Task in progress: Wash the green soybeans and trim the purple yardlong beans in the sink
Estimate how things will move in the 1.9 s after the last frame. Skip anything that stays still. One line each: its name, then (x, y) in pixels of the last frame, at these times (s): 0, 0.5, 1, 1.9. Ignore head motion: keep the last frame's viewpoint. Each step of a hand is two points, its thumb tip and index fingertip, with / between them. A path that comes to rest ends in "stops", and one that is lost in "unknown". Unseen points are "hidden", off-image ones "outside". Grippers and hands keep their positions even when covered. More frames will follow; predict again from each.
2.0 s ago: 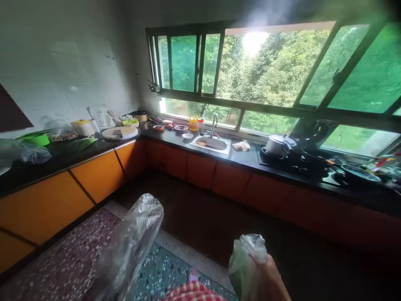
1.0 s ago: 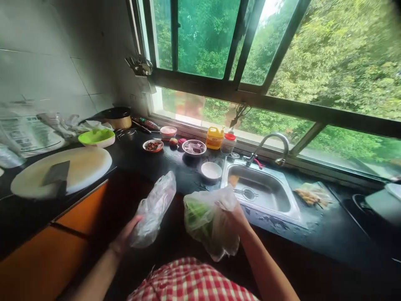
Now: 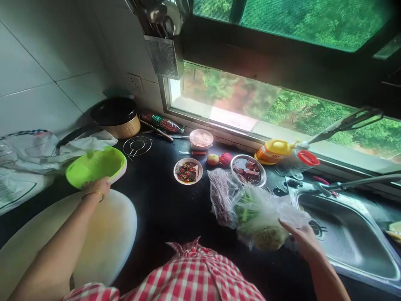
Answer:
clear bag of green vegetables: (254, 211) (248, 203) stops
small clear soybean bag: (271, 234) outside outside outside
green plastic colander: (95, 166) hidden hidden (360, 229)

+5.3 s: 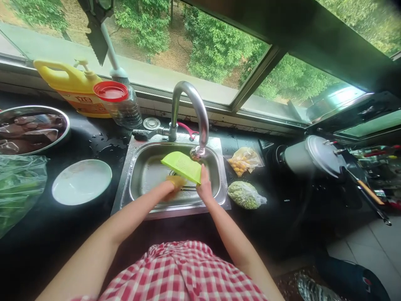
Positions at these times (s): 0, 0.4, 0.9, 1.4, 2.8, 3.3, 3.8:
small clear soybean bag: (245, 195) (245, 195) (245, 191) (256, 194) (199, 192) (184, 175) (180, 173)
yellow-brown dishcloth: (176, 183) (152, 193) (151, 182) stops
left hand: (179, 187)/(180, 185) (165, 180)/(165, 171) (233, 190)/(231, 188) (262, 184)/(257, 187) (200, 178)/(192, 180) unknown
right hand: (200, 182)/(204, 165) (198, 182)/(200, 177) (262, 197)/(259, 196) (279, 189)/(273, 195) (215, 173)/(214, 179) (201, 172)/(200, 173) (189, 169)/(188, 166)

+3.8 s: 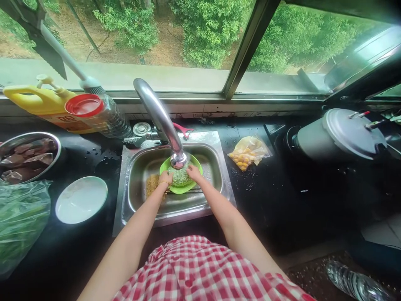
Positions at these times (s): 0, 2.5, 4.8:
small clear soybean bag: (180, 175) (183, 174) (190, 188)

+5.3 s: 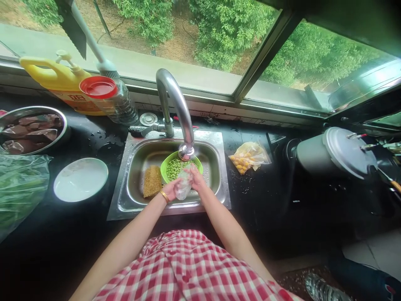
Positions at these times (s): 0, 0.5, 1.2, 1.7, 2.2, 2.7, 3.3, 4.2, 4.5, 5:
small clear soybean bag: (184, 185) (182, 187) (188, 183) (195, 177) (196, 179) (229, 178) stops
left hand: (182, 178)/(185, 179) (179, 176)/(185, 177) (188, 185)/(189, 182) (189, 180)/(189, 175) (197, 181)/(196, 175) (185, 170)/(184, 163) (186, 182)/(187, 169) (185, 170)/(181, 159) (189, 174)/(192, 167) (188, 175)/(191, 168)
right hand: (189, 168)/(190, 164) (181, 179)/(185, 172) (192, 180)/(191, 177) (199, 180)/(202, 176) (199, 180)/(199, 173) (238, 179)/(244, 174) (198, 182)/(198, 180) (193, 178)/(195, 170) (190, 183)/(192, 174) (188, 183)/(190, 174)

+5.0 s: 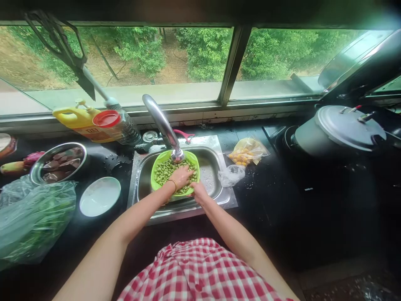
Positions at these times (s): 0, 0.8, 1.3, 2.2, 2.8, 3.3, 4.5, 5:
green plastic colander: (175, 173) (177, 173) (182, 173) (178, 172) (178, 172) (184, 171) stops
left hand: (189, 180)/(192, 172) (190, 178)/(189, 169) (187, 173)/(184, 169) (190, 182)/(194, 175) (189, 175)/(190, 170) (185, 166)/(181, 157) (186, 189)/(192, 178) (182, 174)/(184, 166)
right hand: (189, 186)/(191, 178) (191, 188)/(191, 181) (195, 187)/(196, 180) (191, 185)/(191, 178) (194, 184)/(194, 177) (198, 185)/(198, 177) stops

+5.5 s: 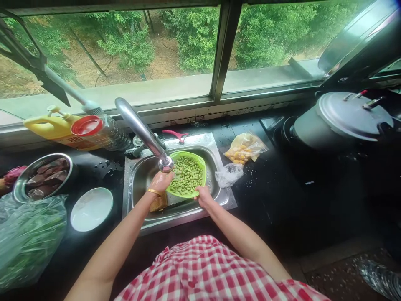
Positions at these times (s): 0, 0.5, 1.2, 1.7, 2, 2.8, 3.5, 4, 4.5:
green plastic colander: (185, 175) (170, 182) (177, 173) (167, 177) (162, 183) (172, 175) (175, 174) (180, 171) (171, 178)
left hand: (173, 173)/(174, 168) (178, 175)/(173, 168) (171, 172)/(175, 170) (171, 171)/(172, 168) (164, 179)/(167, 175) (175, 188)/(181, 177) (181, 189)/(186, 181) (177, 176)/(182, 171) (181, 174)/(180, 169)
right hand: (197, 190)/(197, 183) (189, 195)/(189, 185) (194, 190)/(195, 181) (185, 192)/(186, 184) (181, 192)/(181, 184) (189, 187)/(191, 179) (192, 186)/(193, 179) (194, 185)/(196, 177) (186, 192)/(188, 184)

